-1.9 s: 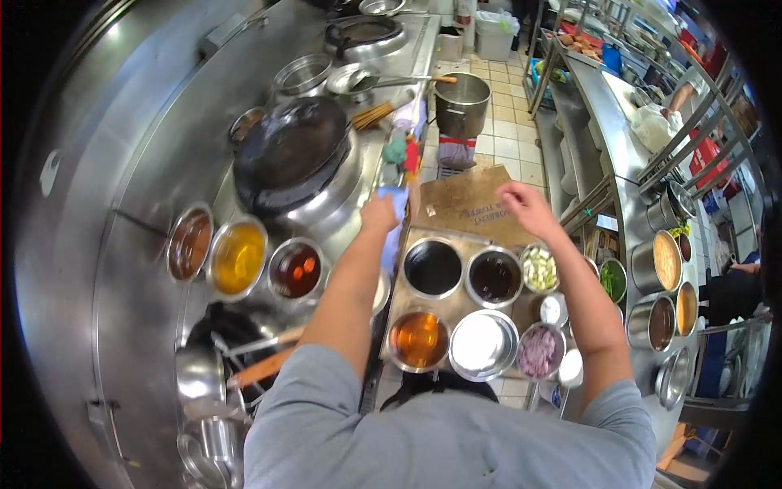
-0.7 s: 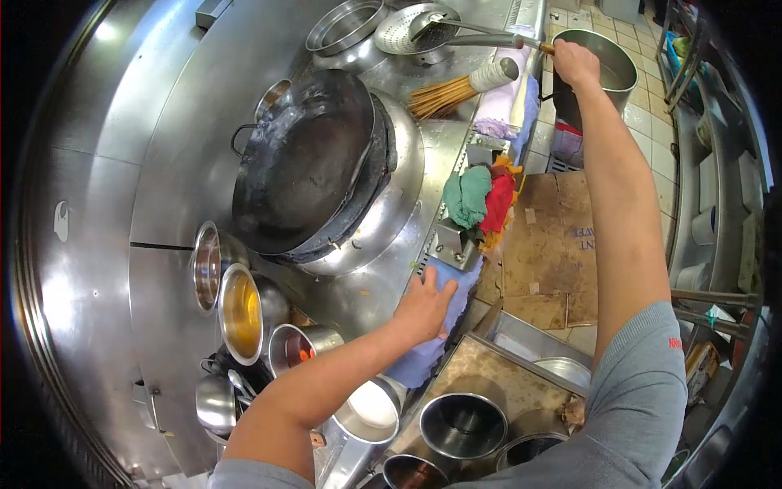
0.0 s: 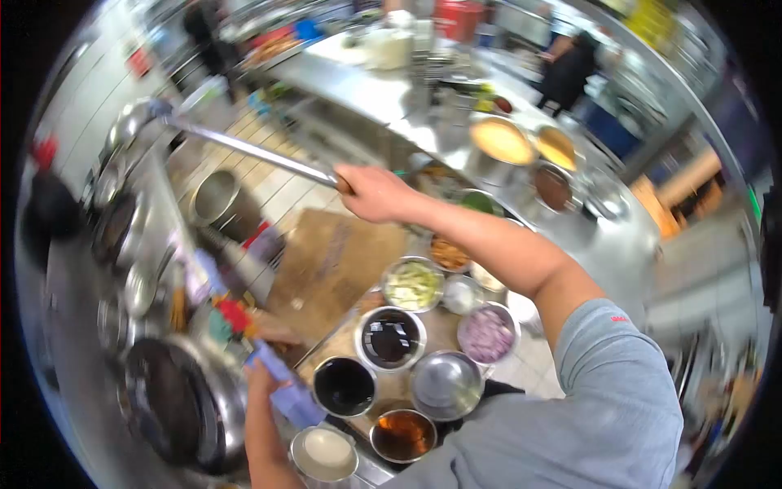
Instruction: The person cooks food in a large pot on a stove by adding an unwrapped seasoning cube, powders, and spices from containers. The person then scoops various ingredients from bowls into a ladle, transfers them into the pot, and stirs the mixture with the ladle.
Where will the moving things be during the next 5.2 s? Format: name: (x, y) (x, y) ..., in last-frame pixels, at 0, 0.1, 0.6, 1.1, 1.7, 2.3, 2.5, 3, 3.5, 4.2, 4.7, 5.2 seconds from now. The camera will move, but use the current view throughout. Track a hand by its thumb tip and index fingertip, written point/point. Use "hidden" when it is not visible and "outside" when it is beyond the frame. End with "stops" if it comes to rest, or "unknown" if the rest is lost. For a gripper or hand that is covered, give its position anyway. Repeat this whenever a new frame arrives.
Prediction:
long steel ladle with wooden handle: (238, 145) (367, 161) (679, 403) (637, 452) (630, 485) outside outside outside outside hidden hidden hidden
left hand: (289, 384)/(257, 353) (288, 380)/(265, 346) (567, 349)/(560, 307) (618, 373)/(614, 370) (652, 423)/(651, 420) (654, 487)/(653, 488) outside unknown
right hand: (344, 199)/(348, 187) (482, 244)/(484, 231) (644, 438)/(638, 444) (627, 458)/(624, 461) (633, 483)/(634, 483) outside outside outside outside outside unknown

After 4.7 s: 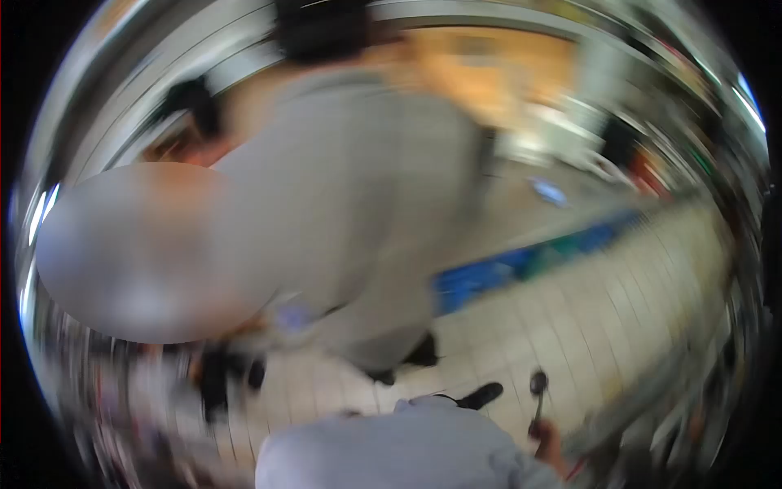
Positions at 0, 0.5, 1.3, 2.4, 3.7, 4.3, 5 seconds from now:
long steel ladle with wooden handle: (539, 407) (603, 422) (699, 302) (721, 270) (752, 215) (763, 230) (758, 221)
left hand: (369, 404)/(367, 406) (575, 285)/(571, 286) (637, 254)/(632, 257) (684, 221)/(682, 224) (716, 214)/(715, 214) (744, 218)/(743, 219) (753, 220)/(752, 219)
right hand: (535, 412)/(531, 417) (597, 424)/(591, 428) (697, 310)/(695, 315) (719, 274)/(718, 276) (751, 219)/(751, 220) (760, 230)/(761, 234) (756, 220)/(758, 223)

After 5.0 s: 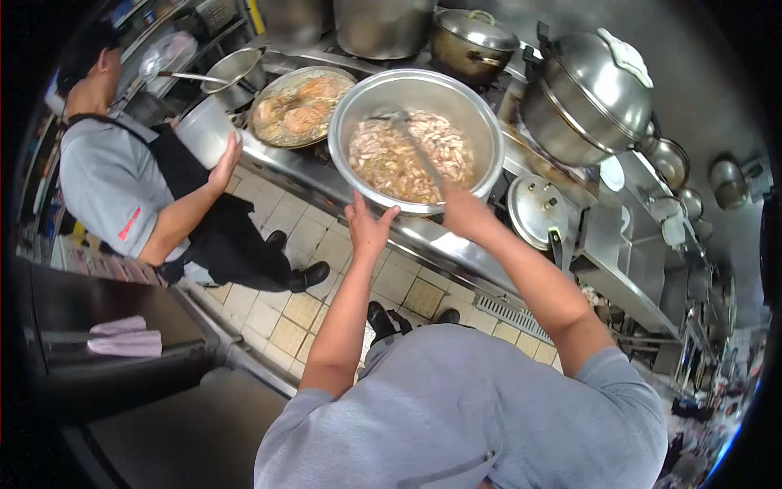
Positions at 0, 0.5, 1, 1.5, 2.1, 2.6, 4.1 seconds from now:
long steel ladle with wooden handle: (422, 156) (479, 181) (481, 193) (455, 147) (418, 162) (500, 177) (539, 211)
left hand: (397, 208)/(353, 190) (381, 193)/(346, 180) (379, 185)/(350, 174) (388, 191)/(356, 183) (382, 189)/(352, 178) (381, 188)/(352, 178) (422, 409)/(417, 408)
right hand: (455, 206)/(450, 181) (560, 239)/(541, 204) (550, 249)/(538, 219) (480, 207)/(482, 189) (466, 225)/(457, 194) (587, 240)/(567, 205) (527, 276)/(506, 259)

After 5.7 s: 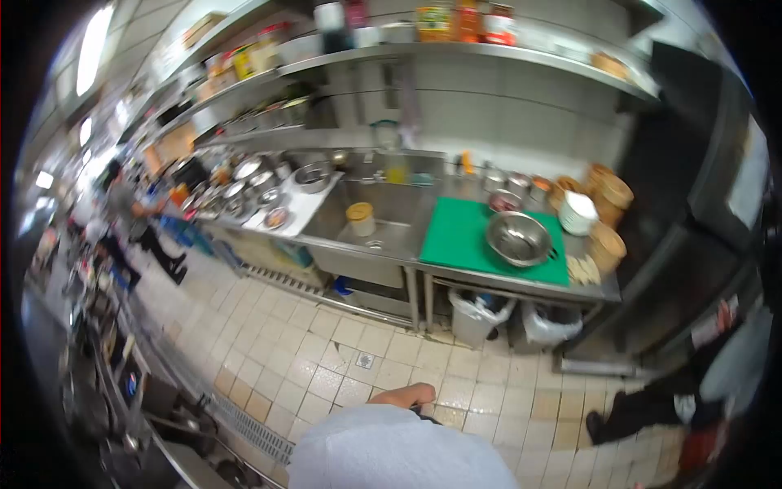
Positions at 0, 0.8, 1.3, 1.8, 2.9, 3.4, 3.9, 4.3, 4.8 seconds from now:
left hand: (427, 399)/(427, 396) (233, 297)/(230, 292) unknown
right hand: (616, 476)/(631, 461) (384, 322)/(381, 323) unknown

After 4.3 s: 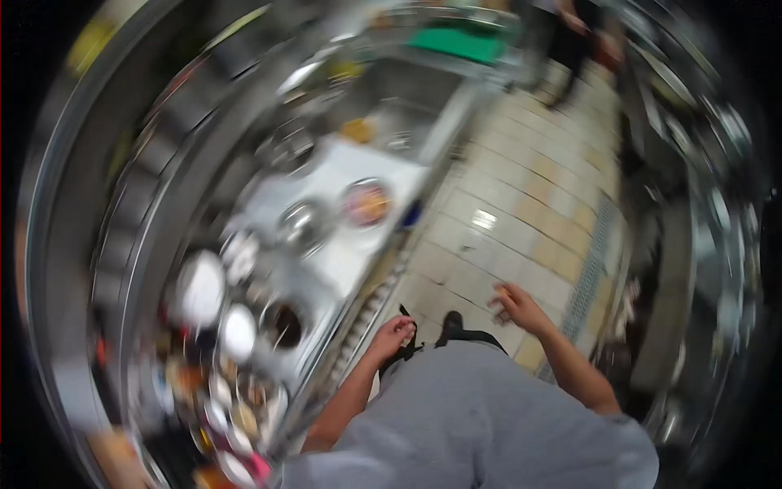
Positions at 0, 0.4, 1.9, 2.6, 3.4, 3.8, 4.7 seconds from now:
brown seasoning cube: hidden hidden (661, 108) (658, 90) (680, 103) (680, 105) hidden
yellow and white cube wrapper: hidden hidden (662, 109) (658, 91) (681, 106) (682, 108) (639, 81)
left hand: (409, 324)/(410, 320) (566, 217)/(572, 235) (660, 107)/(658, 110) (659, 92)/(659, 89) (678, 99)/(677, 99) (678, 99)/(677, 101) (638, 79)/(637, 80)
right hand: (498, 293)/(492, 286) (576, 235)/(576, 228) (667, 112)/(667, 111) (662, 96)/(661, 93) (682, 107)/(681, 106) (685, 111)/(685, 111) (648, 82)/(649, 79)

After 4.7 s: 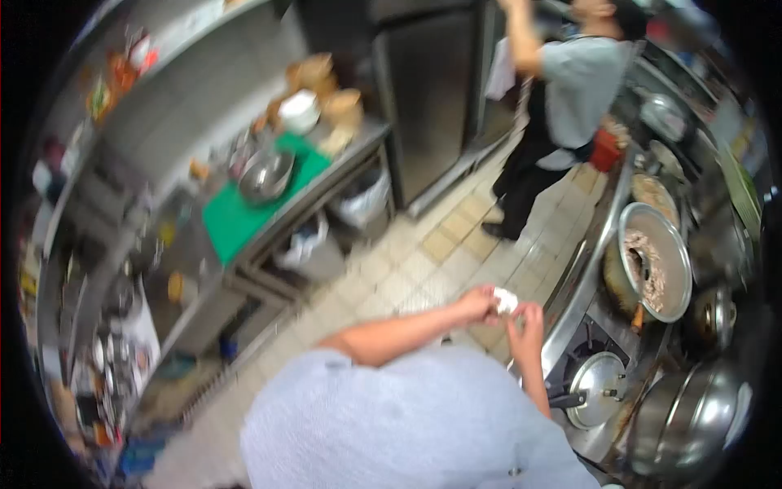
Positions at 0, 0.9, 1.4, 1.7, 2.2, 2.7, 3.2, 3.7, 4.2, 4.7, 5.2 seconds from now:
long steel ladle with wooden handle: (643, 287) (643, 287) (643, 287) (643, 287) (643, 287) (665, 292) (668, 286) (642, 258) (664, 296) (660, 291) (652, 287)
left hand: (499, 297)/(503, 296) (318, 231)/(315, 235) (399, 309)/(402, 308) (388, 244)/(390, 245) (431, 266)/(430, 271) (484, 248)/(480, 251) (622, 240)/(616, 223) (621, 241)/(620, 221) (501, 252)/(504, 246) (476, 237)/(479, 231) (432, 262)/(437, 259)
right hand: (511, 318)/(520, 311) (475, 321)/(477, 316) (545, 290)/(548, 290) (646, 284)/(649, 282) (680, 288)/(682, 294) (656, 323)/(662, 317) (656, 295)/(657, 297) (641, 298)/(646, 281) (664, 343)/(672, 332) (649, 315)/(657, 309) (646, 322)/(655, 310)

